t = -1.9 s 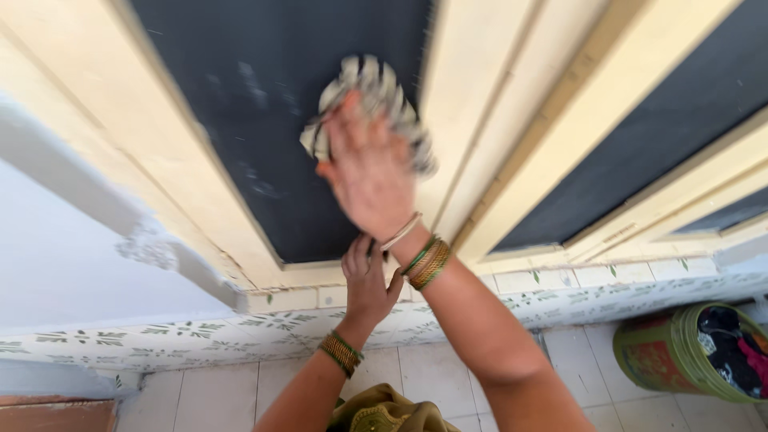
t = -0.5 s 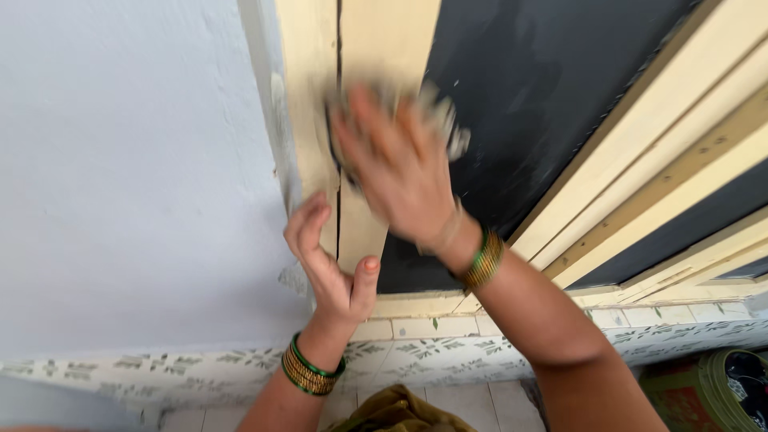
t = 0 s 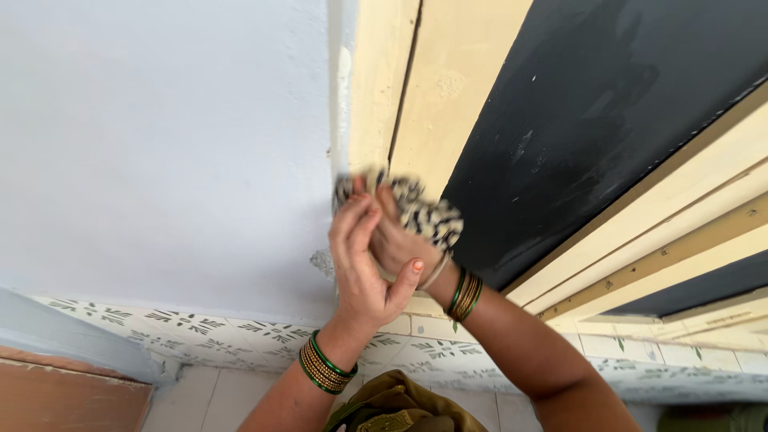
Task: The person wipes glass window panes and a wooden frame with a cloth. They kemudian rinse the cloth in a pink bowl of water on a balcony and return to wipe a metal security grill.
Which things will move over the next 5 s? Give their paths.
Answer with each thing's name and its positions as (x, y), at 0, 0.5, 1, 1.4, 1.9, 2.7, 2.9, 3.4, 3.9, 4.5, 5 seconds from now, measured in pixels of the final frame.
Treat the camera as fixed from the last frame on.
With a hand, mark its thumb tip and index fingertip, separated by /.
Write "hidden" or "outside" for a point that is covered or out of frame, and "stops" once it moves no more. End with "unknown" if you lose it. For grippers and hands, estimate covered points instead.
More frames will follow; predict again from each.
black-and-cream striped cloth: (400, 209) (390, 145) (357, 213) (330, 218) (334, 238) (381, 262) (361, 247) (381, 177) (386, 256) (422, 237) (454, 265)
left hand: (418, 257)/(374, 207) (376, 222)/(331, 185) (356, 306)/(285, 245) (355, 305)/(282, 242) (352, 308)/(285, 241) (333, 287)/(305, 217) (347, 253)/(317, 211) (349, 251)/(350, 181) (405, 284)/(358, 253) (415, 318)/(381, 267) (436, 290)/(403, 237)
right hand: (369, 235)/(359, 202) (369, 170)/(353, 142) (332, 228)/(331, 219) (318, 201)/(316, 201) (319, 222)/(318, 221) (350, 276)/(346, 262) (370, 258)/(368, 249) (359, 183)/(375, 138) (356, 276)/(354, 243) (431, 233)/(430, 221) (409, 282)/(416, 253)

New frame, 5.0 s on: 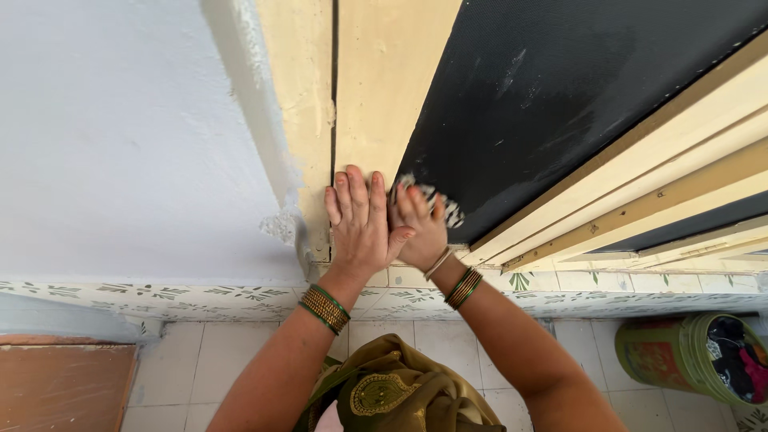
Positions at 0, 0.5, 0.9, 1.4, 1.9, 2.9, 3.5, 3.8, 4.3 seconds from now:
black-and-cream striped cloth: (430, 202) (441, 238) (513, 65) (436, 229) (613, 133) (686, 120) (643, 162) (629, 177) (601, 201)
left hand: (410, 229)/(372, 174) (420, 231)/(376, 179) (415, 239)/(373, 180) (416, 240)/(383, 190) (462, 223)/(452, 186) (513, 237)/(504, 192) (622, 223)/(617, 142) (617, 238)/(607, 144) (621, 262)/(625, 160)
right hand: (383, 221)/(389, 191) (412, 256)/(398, 241) (523, 92)/(542, 41) (435, 245)/(431, 227) (564, 151)/(632, 110) (642, 159)/(703, 119) (489, 237)/(509, 212) (606, 178)/(646, 149) (567, 203)/(595, 188)

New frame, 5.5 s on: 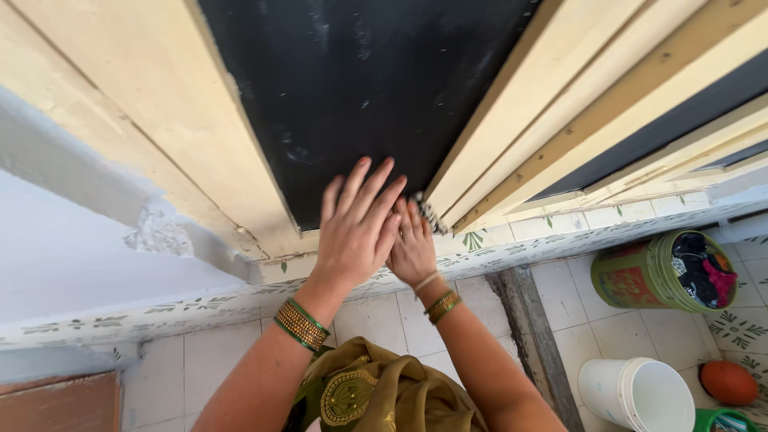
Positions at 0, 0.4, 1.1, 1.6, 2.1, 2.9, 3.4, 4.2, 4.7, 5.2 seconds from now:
black-and-cream striped cloth: (425, 214) (375, 220) (327, 218) (328, 208) (219, 6) outside (323, 173) (379, 142) outside hidden
left hand: (394, 213)/(397, 180) (313, 242)/(293, 220) (315, 253)/(287, 217) (289, 255)/(256, 217) (251, 250)/(207, 214) (233, 243)/(198, 197) (285, 227)/(249, 173) (334, 188)/(304, 116) (261, 158)/(150, 36) (257, 171)/(137, 48)
right hand: (386, 233)/(390, 206) (354, 231)/(361, 217) (319, 239)/(323, 220) (329, 222)/(327, 209) (207, 60)/(206, 12) outside (296, 191)/(280, 162) (388, 149)/(399, 112) outside unknown

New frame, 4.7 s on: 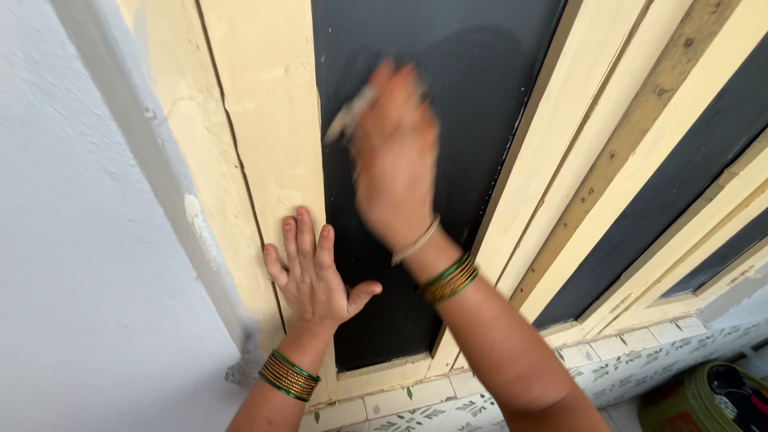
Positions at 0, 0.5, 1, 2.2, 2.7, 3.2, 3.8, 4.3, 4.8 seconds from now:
black-and-cream striped cloth: (360, 114) (344, 60) (347, 186) (458, 187) (414, 290) (454, 264) (423, 337) (430, 333) (353, 386)
left hand: (377, 279)/(324, 217) (372, 288)/(314, 224) (374, 272)/(315, 198) (402, 270)/(375, 206) (400, 262)/(380, 212) (390, 242)/(385, 211) (405, 300)/(398, 274) (337, 351)/(341, 342) (322, 394)/(321, 380)
right hand: (374, 145)/(376, 108) (336, 100)/(316, 69) (330, 206)/(323, 191) (442, 201)/(453, 171) (404, 299)/(396, 284) (429, 280)/(455, 255) (392, 356)/(411, 331) (425, 358)/(419, 330) (357, 414)/(340, 401)

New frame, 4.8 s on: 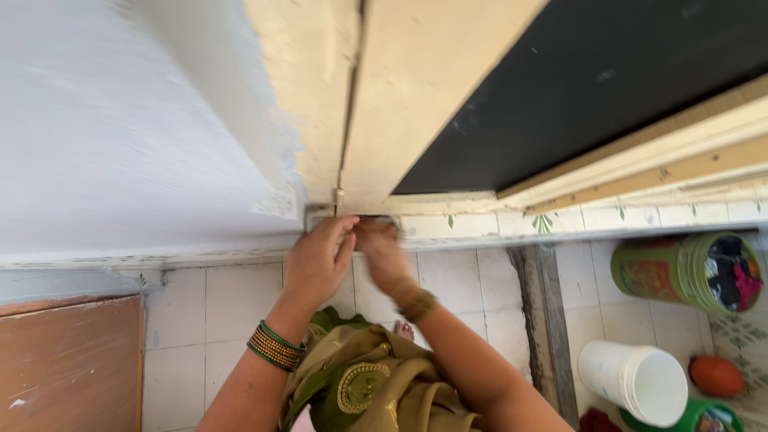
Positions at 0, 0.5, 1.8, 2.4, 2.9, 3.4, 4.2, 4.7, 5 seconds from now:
black-and-cream striped cloth: (374, 224) (358, 230) (359, 192) (363, 163) (361, 80) (339, 140) (332, 146) (329, 191) (333, 206)
left hand: (350, 240)/(350, 223) (343, 265)/(330, 249) (329, 261)/(327, 239) (326, 253)/(307, 205) (375, 162)/(364, 110) (336, 158)/(331, 138) (326, 170)/(324, 147) (328, 209)/(329, 193) (331, 229)/(333, 214)
right hand: (374, 251)/(358, 235) (350, 253)/(339, 227) (343, 207)/(326, 187) (343, 198)/(329, 169) (405, 136)/(396, 111) (365, 155)/(346, 141) (368, 168)/(344, 153) (359, 204)/(344, 196) (358, 220)/(345, 212)

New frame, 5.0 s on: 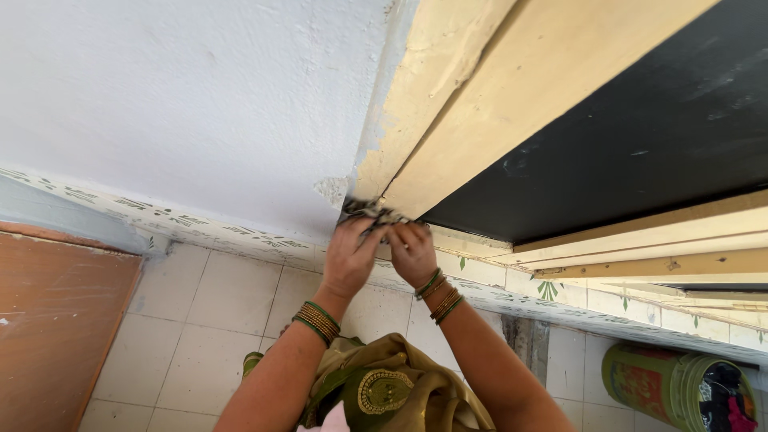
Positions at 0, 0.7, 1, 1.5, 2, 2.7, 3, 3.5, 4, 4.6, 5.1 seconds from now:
black-and-cream striped cloth: (379, 215) (363, 238) (414, 242) (519, 258) (461, 250) (422, 238) (505, 247) (541, 256) (534, 244) (558, 253) (625, 258)
left hand: (375, 234)/(382, 221) (357, 263)/(357, 238) (412, 268)/(415, 242) (518, 280)/(525, 263) (449, 272)/(456, 248) (414, 256)/(421, 237) (499, 265)/(507, 247) (532, 271)/(539, 262) (510, 259)/(520, 244) (540, 264)/(561, 249) (613, 268)/(631, 262)
right hand: (394, 236)/(386, 224) (367, 266)/(360, 245) (416, 270)/(414, 250) (527, 283)/(525, 270) (469, 276)/(462, 256) (431, 263)/(421, 247) (510, 276)/(506, 256) (541, 290)/(539, 272) (526, 265)/(535, 242) (552, 272)/(564, 248) (606, 265)/(627, 258)

